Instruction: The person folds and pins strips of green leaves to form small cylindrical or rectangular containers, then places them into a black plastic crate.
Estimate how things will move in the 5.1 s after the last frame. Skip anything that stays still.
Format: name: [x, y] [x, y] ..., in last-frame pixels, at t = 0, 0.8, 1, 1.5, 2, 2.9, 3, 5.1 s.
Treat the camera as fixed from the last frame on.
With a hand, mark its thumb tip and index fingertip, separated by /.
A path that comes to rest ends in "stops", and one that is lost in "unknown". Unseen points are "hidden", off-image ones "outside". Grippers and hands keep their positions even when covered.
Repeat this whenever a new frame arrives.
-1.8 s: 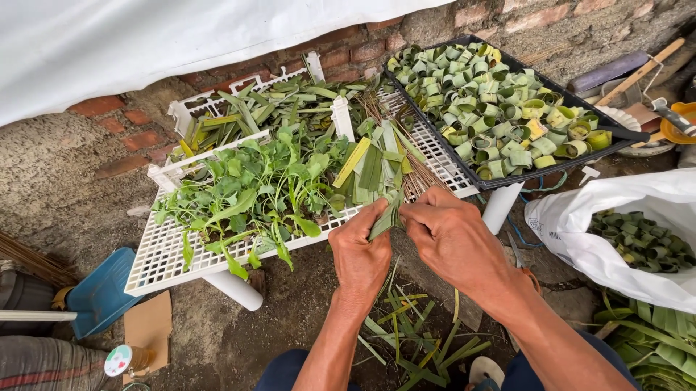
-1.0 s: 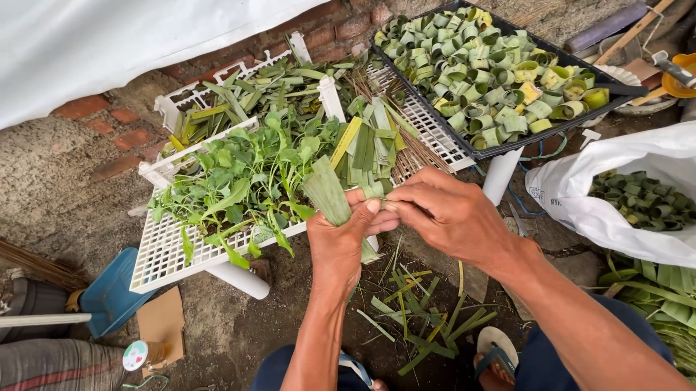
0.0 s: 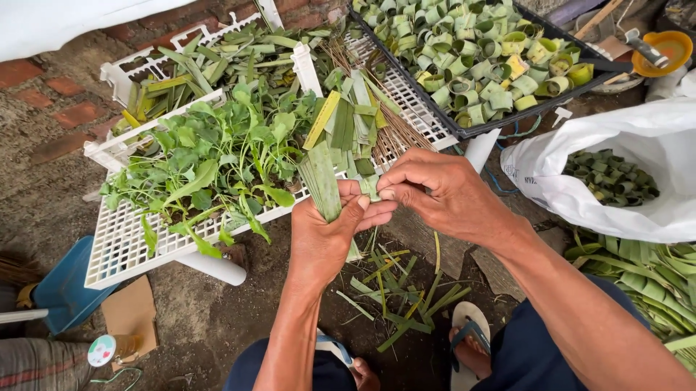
small rolled leaf ring: [371, 188] [384, 175] [370, 173] [356, 169] [366, 166] [422, 99] [459, 27] hidden
bunch of green leaf strips: [323, 187] [370, 188] [349, 184] [307, 162] [342, 174] [315, 174] [292, 174] hidden
left hand: [365, 201]/[373, 189] [361, 196]/[371, 193] [362, 187]/[370, 181] [350, 182]/[346, 175] [358, 177]/[366, 170] [346, 177]/[349, 161] [321, 171]/[331, 166] unknown
right hand: [392, 184]/[377, 188] [389, 186]/[387, 195] [385, 184]/[378, 186] [374, 186]/[366, 188] [387, 168]/[377, 169] [431, 91]/[422, 91] [464, 21]/[463, 29] [507, 239]/[512, 243]

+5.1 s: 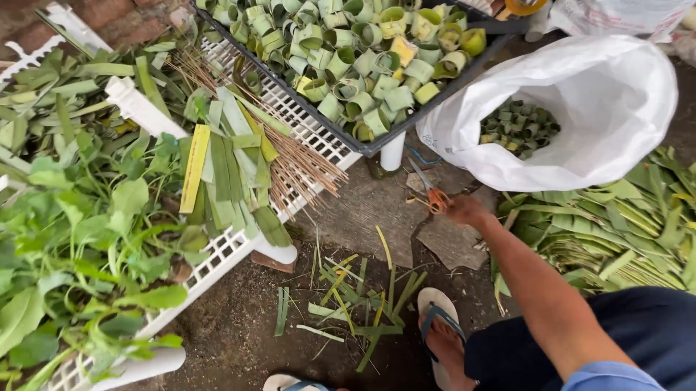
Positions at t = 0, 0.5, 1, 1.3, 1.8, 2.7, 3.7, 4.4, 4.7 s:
bunch of green leaf strips: hidden hidden [34, 380] outside [86, 378] [163, 330] [216, 160] [167, 240] [167, 240]
thin brown stick: hidden hidden hidden hidden hidden [239, 331] [301, 217] [240, 285] [216, 297]
black-handled knife: [489, 25] [489, 25] [489, 25] [480, 25] [514, 15] [310, 231] [365, 192] [359, 224] [346, 231]
right hand: [445, 211]/[451, 211] [429, 214]/[433, 207] [530, 45]/[533, 60] [490, 24]/[497, 24] [544, 19]/[541, 4] [286, 286]/[256, 278] [335, 239]/[334, 228] [339, 281]/[314, 275] [326, 280]/[298, 285]

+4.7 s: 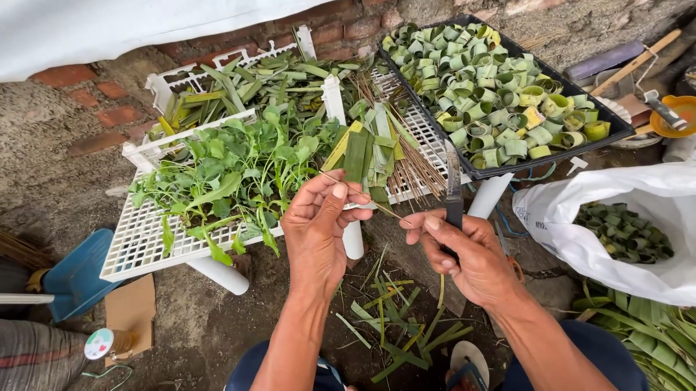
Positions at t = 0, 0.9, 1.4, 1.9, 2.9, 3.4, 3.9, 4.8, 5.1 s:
thin brown stick: [367, 199] [355, 208] [348, 211] [358, 208] [382, 226] [359, 221] [338, 216] [359, 212] [365, 213]
black-handled knife: [454, 198] [421, 213] [426, 208] [442, 212] [435, 201] [425, 212] [394, 236] [427, 219] [432, 218]
left hand: [342, 187]/[344, 173] [335, 196]/[331, 185] [318, 192]/[314, 182] [328, 192]/[321, 175] [394, 227]/[397, 220] [363, 211]/[360, 204] [320, 195]/[313, 193] [331, 203]/[322, 195] [335, 202]/[326, 195]
right hand: [429, 221]/[408, 220] [392, 242]/[385, 235] [401, 238]/[387, 231] [403, 247]/[402, 237] [448, 228]/[421, 207] [422, 246]/[412, 224] [381, 261]/[377, 255] [409, 250]/[406, 241] [413, 243]/[411, 244]

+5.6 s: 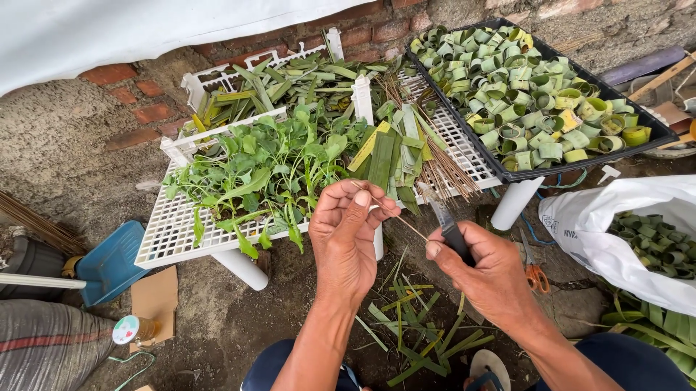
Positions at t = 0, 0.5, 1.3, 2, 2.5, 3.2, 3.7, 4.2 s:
thin brown stick: [391, 212] [378, 208] [413, 231] stops
left hand: [366, 196]/[362, 190] [348, 193]/[344, 186] [419, 225]/[432, 223] [423, 225]/[433, 225] [425, 225]/[434, 224] [423, 229]/[438, 229] stops
right hand: [433, 248]/[431, 247] [439, 248]/[430, 238] [455, 253]/[445, 223] [454, 254]/[447, 222] [453, 255]/[449, 221] [453, 258]/[453, 227] [449, 254]/[449, 225] [447, 253]/[450, 224]

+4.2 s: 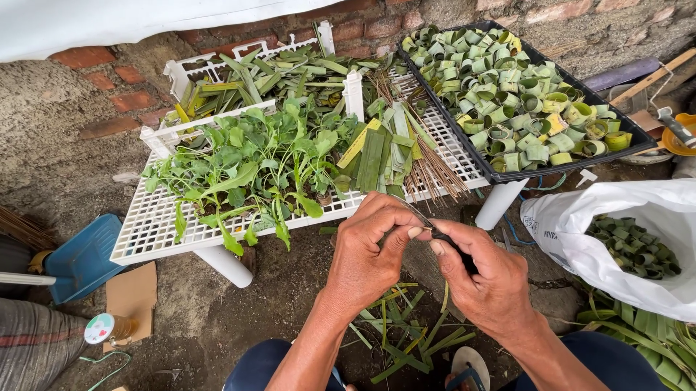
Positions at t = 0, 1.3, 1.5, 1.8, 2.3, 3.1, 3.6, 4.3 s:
thin brown stick: [410, 230] [419, 220] [422, 222] [428, 218] [450, 209] [442, 221] [426, 223] [302, 194]
black-handled knife: [433, 229] [444, 221] [435, 225] [434, 221] [436, 220] [457, 239] [446, 241] [680, 114]
left hand: [414, 225]/[427, 231] [416, 225]/[419, 218] [416, 221]/[417, 230] [415, 220]/[417, 219] [413, 219]/[414, 219] [427, 232]/[405, 206] [429, 222]/[423, 216] [334, 201]/[330, 203]
right hand: [439, 253]/[442, 224] [442, 241]/[450, 213] [434, 244]/[441, 218] [434, 239]/[440, 214] [435, 237]/[443, 213] [439, 236]/[455, 204] [428, 232]/[439, 203] [676, 146]/[681, 116]

